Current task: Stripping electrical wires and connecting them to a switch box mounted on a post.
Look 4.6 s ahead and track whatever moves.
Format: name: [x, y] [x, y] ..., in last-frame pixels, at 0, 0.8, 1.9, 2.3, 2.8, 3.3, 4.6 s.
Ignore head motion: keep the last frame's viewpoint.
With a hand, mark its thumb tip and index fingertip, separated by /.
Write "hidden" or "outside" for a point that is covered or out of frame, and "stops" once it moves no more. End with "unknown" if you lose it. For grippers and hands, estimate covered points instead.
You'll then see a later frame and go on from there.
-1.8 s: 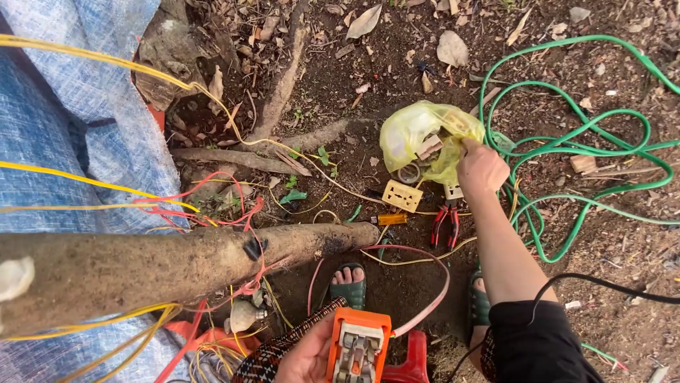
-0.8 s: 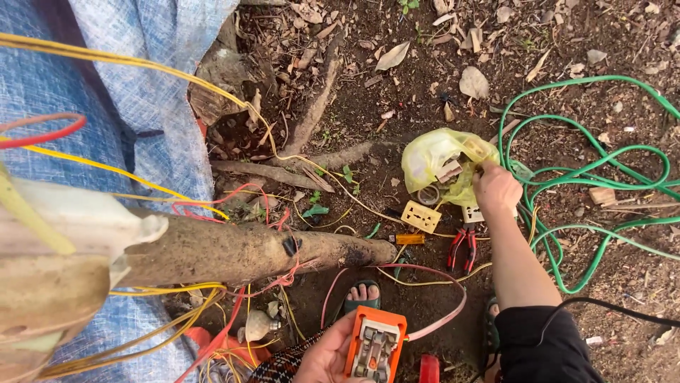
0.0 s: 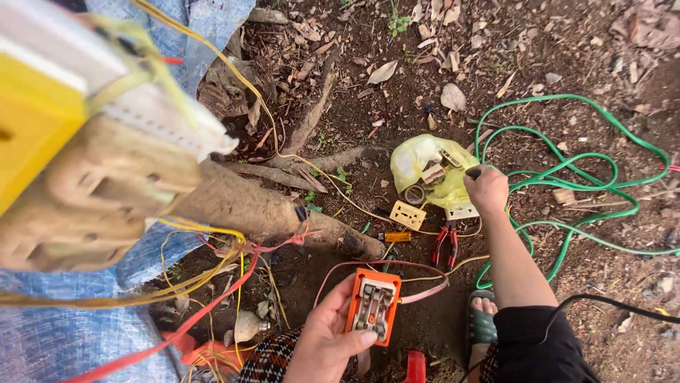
orange knife switch box: [373, 306] [410, 312] [436, 321] [429, 341] [433, 333] [437, 337] [432, 328]
black-handled screwdriver: [471, 171] [511, 300] [446, 360] [455, 348] [458, 341] [492, 365] outside
pink electrical cable: [409, 264] [305, 320] [312, 311] [306, 316] [310, 310] [307, 318] [313, 315]
left hand: [376, 335]/[366, 279] [419, 353]/[411, 278] [444, 356]/[448, 305] [442, 373]/[449, 332] [445, 373]/[449, 331] [442, 373]/[450, 304] [423, 332]/[437, 294]
right hand: [469, 177]/[468, 176] [475, 275]/[457, 281] [438, 340]/[435, 344] [439, 340]/[443, 340] [441, 346]/[433, 330] [453, 362]/[456, 343] outside

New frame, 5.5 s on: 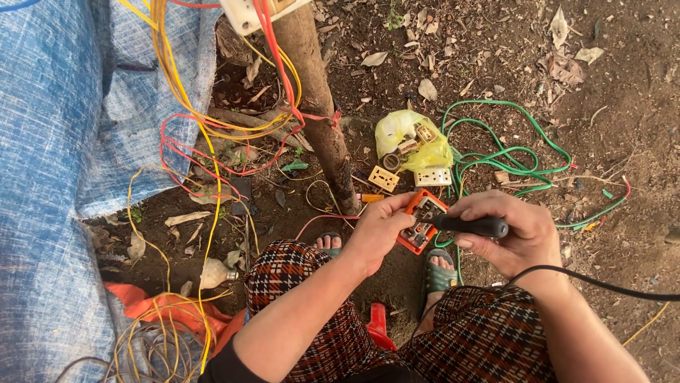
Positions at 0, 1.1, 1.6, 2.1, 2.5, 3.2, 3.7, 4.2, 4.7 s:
pink electrical cable: [322, 216] [327, 217] [330, 217] [334, 216] [336, 217] [333, 216] [330, 221] [327, 225] [329, 226]
left hand: [415, 218]/[427, 197] [426, 227]/[433, 198] [422, 226]/[429, 197] [423, 236]/[424, 198] [422, 238]/[422, 197] [422, 238]/[421, 198] [420, 233]/[416, 194] [419, 236]/[417, 194] [416, 233]/[412, 189]
right hand: [457, 244]/[467, 222] [470, 240]/[485, 206] [476, 237]/[480, 222] [465, 237]/[485, 215] [464, 242]/[483, 220] [466, 248]/[482, 222] [473, 238]/[476, 222] [462, 241]/[468, 220] [464, 239]/[467, 228]

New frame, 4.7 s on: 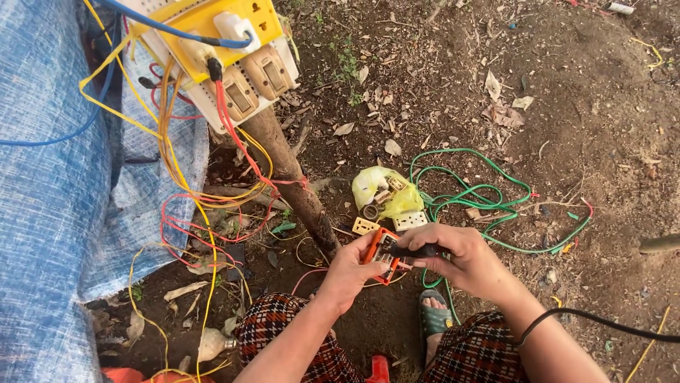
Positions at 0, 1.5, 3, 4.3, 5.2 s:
orange knife switch box: [382, 255] [362, 246] [357, 234] [383, 252] [379, 248]
black-handled screwdriver: [410, 251] [395, 246] [421, 232] [414, 224] [407, 217]
pink electrical cable: [310, 271] hidden [366, 268] [306, 266] [302, 264]
left hand: [387, 267]/[380, 230] [368, 260]/[360, 223] [361, 245]/[350, 212] [378, 252]/[380, 225] [364, 245]/[367, 226]
right hand: [412, 260]/[410, 250] [381, 258]/[388, 238] [405, 235]/[422, 223] [396, 232]/[392, 224] [390, 224]/[387, 217]

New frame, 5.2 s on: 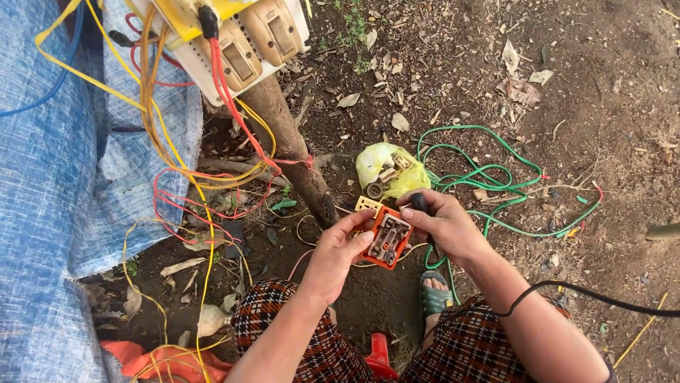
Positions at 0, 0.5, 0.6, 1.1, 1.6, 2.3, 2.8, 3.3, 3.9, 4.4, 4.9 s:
orange knife switch box: [388, 237] [385, 205] [374, 215] [359, 270] [374, 262] [377, 269] [376, 283] [383, 274] [384, 301] [383, 291] [382, 304]
black-handled screwdriver: [420, 205] [432, 203] [427, 214] [413, 259] [420, 243] [403, 272] [402, 275] [413, 267] [410, 268] [410, 272] [413, 267]
pink electrical cable: [305, 253] [305, 252] [303, 252] [301, 251] [309, 253] [311, 249] [363, 246] [367, 254] [312, 259] [314, 252] [308, 264]
left hand: [372, 235]/[375, 213] [363, 221]/[353, 201] [358, 219]/[358, 201] [351, 229]/[362, 204] [368, 240]/[374, 215] [365, 243]/[369, 282] [367, 263]/[362, 269] [357, 253]/[366, 254] [376, 277]/[370, 282] [371, 258]/[364, 289] [378, 281]/[375, 278]
right hand: [400, 212]/[398, 204] [415, 198]/[414, 199] [406, 216]/[411, 218] [380, 259]/[374, 242] [387, 238]/[387, 237] [381, 252]/[378, 252] [383, 271]/[384, 271] [390, 270]/[392, 270] [385, 286]/[392, 289] [385, 278]/[383, 279] [387, 280]/[394, 288]

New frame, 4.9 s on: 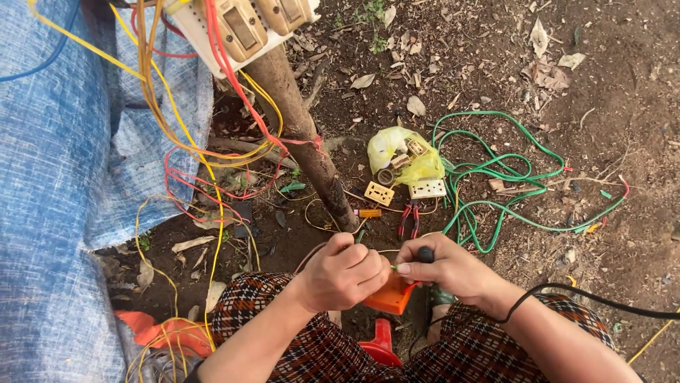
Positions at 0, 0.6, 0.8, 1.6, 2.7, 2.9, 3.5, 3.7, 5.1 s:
orange knife switch box: [390, 292] [391, 282] [389, 268] [396, 236] [386, 247] [387, 249] [387, 259] [386, 263] [384, 279]
black-handled screwdriver: [424, 256] [428, 254] [436, 248] [436, 248] [420, 239] [417, 241] [414, 258] [407, 264] [415, 269]
pink electrical cable: [316, 248] [312, 252] [310, 250] [321, 233] [320, 234] [321, 233] [318, 237] stops
left hand: [386, 269]/[384, 265] [396, 261]/[384, 257] [384, 241]/[387, 240] [392, 274]/[383, 216] [390, 273]/[376, 213] [388, 276]/[369, 211] [383, 259]/[385, 252] [380, 263]/[378, 263] [380, 265]/[382, 266]
right hand: [396, 267]/[403, 276] [397, 263]/[398, 269] [403, 254]/[398, 255] [402, 245]/[408, 246] [392, 253]/[389, 227] [391, 257]/[387, 234] [392, 271]/[390, 249] [389, 276]/[382, 259] [390, 289]/[386, 266]

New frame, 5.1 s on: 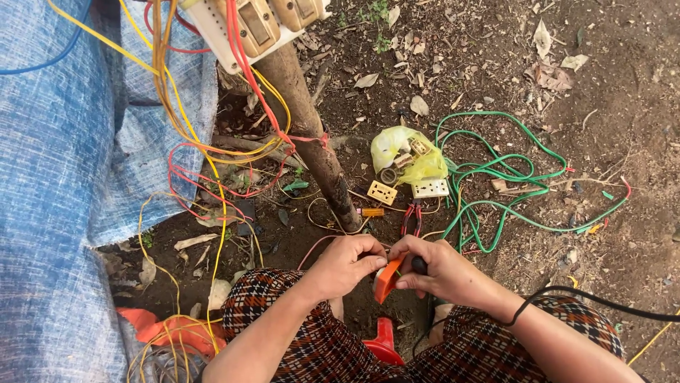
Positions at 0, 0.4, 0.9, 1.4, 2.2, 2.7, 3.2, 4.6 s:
orange knife switch box: [388, 277] [386, 281] [398, 255] [398, 249] [396, 252] [385, 249] [381, 262] [391, 245]
black-handled screwdriver: [419, 267] [417, 267] [428, 260] [433, 253] [427, 264] [421, 261] [417, 250] [420, 262]
left hand: [384, 263]/[386, 264] [382, 262]/[384, 266] [399, 278]/[394, 230] [401, 280]/[395, 226] [387, 256]/[387, 256] [374, 243]/[373, 252] [372, 245]/[376, 250] [380, 249]/[378, 250]
right hand: [394, 286]/[389, 264] [395, 283]/[391, 270] [401, 266]/[397, 248] [407, 259]/[413, 241] [398, 261]/[395, 252] [393, 260]/[380, 241] [393, 261]/[383, 243] [400, 254]/[388, 248]

